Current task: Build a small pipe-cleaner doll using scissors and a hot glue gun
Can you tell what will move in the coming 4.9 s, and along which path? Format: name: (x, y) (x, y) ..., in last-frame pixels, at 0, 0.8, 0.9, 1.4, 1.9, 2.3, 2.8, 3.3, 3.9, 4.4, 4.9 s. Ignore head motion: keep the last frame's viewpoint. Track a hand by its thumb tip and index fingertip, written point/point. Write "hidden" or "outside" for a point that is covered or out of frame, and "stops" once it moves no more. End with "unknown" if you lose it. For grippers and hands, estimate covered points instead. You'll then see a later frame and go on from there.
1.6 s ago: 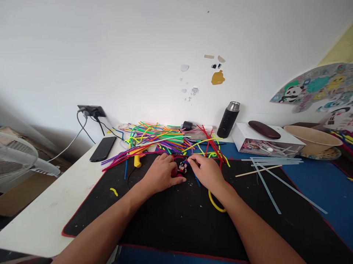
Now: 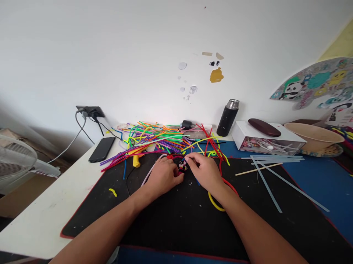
red coiled pipe-cleaner piece: hidden (172, 173) (172, 173) (173, 174) (174, 172) (175, 162) (177, 163) (178, 160) (183, 153) (180, 157) (181, 157)
left hand: (183, 175)/(176, 177) (162, 164)/(164, 166) (164, 164)/(165, 166) (173, 172)/(172, 172) (172, 171)/(170, 171) (174, 163)/(171, 162) (178, 164)/(175, 163) (177, 160)/(175, 160) (163, 149)/(162, 152) (166, 155)/(171, 156) (171, 159)/(169, 159)
right hand: (187, 158)/(185, 160) (185, 160)/(183, 163) (185, 160)/(182, 163) (184, 161)/(181, 163) (183, 163)/(180, 164) (182, 162)/(180, 163) (181, 165)/(179, 165) (182, 160)/(181, 165) (187, 154)/(187, 160) (184, 157)/(184, 162) (184, 158)/(183, 162)

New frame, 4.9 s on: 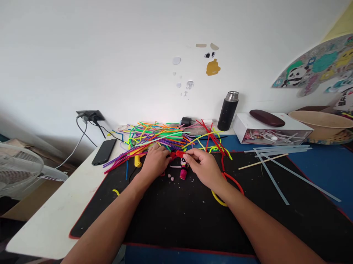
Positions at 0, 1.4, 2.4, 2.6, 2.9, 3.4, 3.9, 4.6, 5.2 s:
red coiled pipe-cleaner piece: (180, 154) (176, 163) (172, 189) stops
red coiled pipe-cleaner piece: (173, 155) (159, 148) (165, 151) (172, 155) (175, 157) stops
left hand: (171, 157)/(170, 157) (166, 150)/(163, 146) (170, 155)/(166, 152) (176, 159)/(172, 156) (181, 162)/(178, 160) (178, 157)/(176, 161) (178, 157)/(176, 160) (176, 155)/(175, 159) (179, 157)/(178, 159)
right hand: (183, 155)/(183, 159) (179, 163)/(179, 168) (179, 163)/(178, 166) (180, 159)/(179, 160) (180, 160)/(180, 162) (181, 159)/(181, 163) (181, 159)/(180, 163) (182, 156)/(181, 162) (179, 159)/(180, 164)

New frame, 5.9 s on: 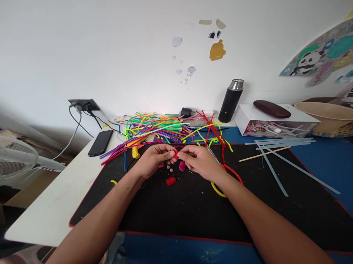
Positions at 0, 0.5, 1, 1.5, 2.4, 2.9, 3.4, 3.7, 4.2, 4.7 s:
red coiled pipe-cleaner piece: (176, 155) (176, 155) (171, 146) (168, 145) (167, 144) (173, 147) (172, 151) stops
tiny pale pink pipe-cleaner ball: (172, 170) (172, 170) (172, 170) (171, 170) (175, 156) (183, 144) (182, 145) (179, 148) stops
left hand: (177, 152)/(176, 154) (177, 154)/(176, 155) (171, 145)/(170, 147) (168, 143)/(169, 146) (167, 143)/(167, 144) (173, 146)/(175, 144) (174, 146)/(173, 148) (176, 150)/(176, 147) (177, 154)/(175, 149) (177, 154)/(175, 151)
right hand: (177, 153)/(179, 160) (176, 154)/(179, 161) (176, 160)/(176, 162) (172, 171)/(171, 167) (174, 156)/(175, 158) (183, 143)/(184, 146) (181, 144)/(183, 147) (179, 148)/(179, 150) stops

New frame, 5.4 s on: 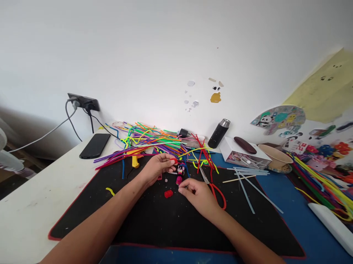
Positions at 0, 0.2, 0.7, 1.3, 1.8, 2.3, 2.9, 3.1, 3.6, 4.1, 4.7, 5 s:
red coiled pipe-cleaner piece: (176, 161) (176, 162) (176, 163) (176, 162) (171, 156) (164, 150) (164, 149) (165, 151) (164, 150) (167, 152) (169, 154) (169, 155)
tiny pale pink pipe-cleaner ball: (179, 188) (182, 194) (181, 194) (182, 196) (180, 191) (163, 177) hidden hidden hidden (183, 195) (187, 197) (187, 199)
left hand: (178, 162)/(175, 160) (178, 162)/(175, 160) (179, 163)/(175, 161) (179, 163)/(176, 161) (173, 156)/(170, 155) (167, 150)/(164, 150) (166, 150)/(164, 150) (167, 151)/(164, 150) (166, 150)/(164, 150) (169, 152)/(166, 152) (171, 155)/(168, 154) (172, 155)/(168, 154)
right hand: (180, 187)/(179, 188) (183, 194)/(181, 195) (182, 195)/(180, 193) (182, 197)/(180, 194) (180, 191)/(179, 190) (164, 175)/(164, 175) (171, 179)/(172, 181) (171, 180)/(172, 180) (170, 182)/(170, 182) (184, 195)/(183, 196) (189, 198)/(187, 198) (190, 201)/(189, 197)

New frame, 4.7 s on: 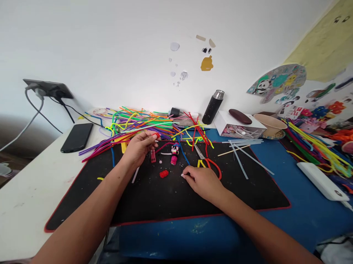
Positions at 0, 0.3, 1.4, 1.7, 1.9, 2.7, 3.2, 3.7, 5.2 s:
red coiled pipe-cleaner piece: (158, 136) (158, 137) (160, 138) (160, 138) (161, 138) (162, 140) (165, 144) (165, 150) hidden
tiny pale pink pipe-cleaner ball: (183, 175) (183, 176) (184, 178) (183, 178) (183, 178) (176, 170) (176, 173) (175, 171) (176, 157)
left hand: (159, 136)/(157, 136) (160, 136)/(157, 136) (162, 138)/(158, 137) (163, 139)/(160, 138) (163, 139)/(160, 138) (164, 141)/(161, 140) (166, 143)/(164, 142) (166, 150)/(165, 151) (179, 159)/(178, 158)
right hand: (185, 175)/(183, 175) (186, 177)/(185, 174) (185, 180)/(184, 178) (185, 180)/(183, 178) (184, 178)/(182, 177) (177, 170)/(175, 171) (177, 172)/(174, 173) (176, 170)/(174, 172) (177, 155)/(176, 161)

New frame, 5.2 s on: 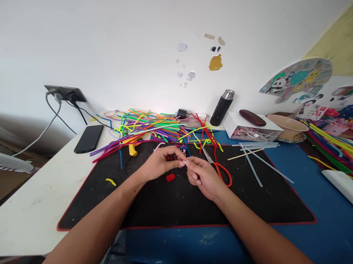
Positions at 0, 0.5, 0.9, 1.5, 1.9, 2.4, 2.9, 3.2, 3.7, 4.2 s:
tiny pale pink pipe-cleaner ball: (184, 161) (184, 159) (183, 158) (155, 132) (151, 131) (154, 133) (160, 137) (165, 137) (165, 138) (161, 135)
translucent pink lighter: (160, 159) (160, 159) (160, 159) (160, 159) (159, 158) (155, 153) (177, 168) (184, 159) (182, 158) (181, 174)
left hand: (187, 164)/(186, 162) (187, 162)/(184, 159) (186, 161)/(184, 159) (156, 132)/(155, 134) (153, 131)/(154, 134) (155, 132)/(156, 136) (162, 136)/(161, 138) (167, 139)/(165, 142) (167, 138)/(164, 140) (162, 135)/(159, 137)
right hand: (185, 159)/(183, 165) (185, 156)/(184, 163) (184, 155)/(183, 163) (168, 158)/(167, 162) (156, 153)/(162, 154) (156, 154)/(158, 155) (169, 159)/(174, 163) (177, 149)/(180, 154) (180, 161)/(184, 167) (180, 177)/(184, 177)

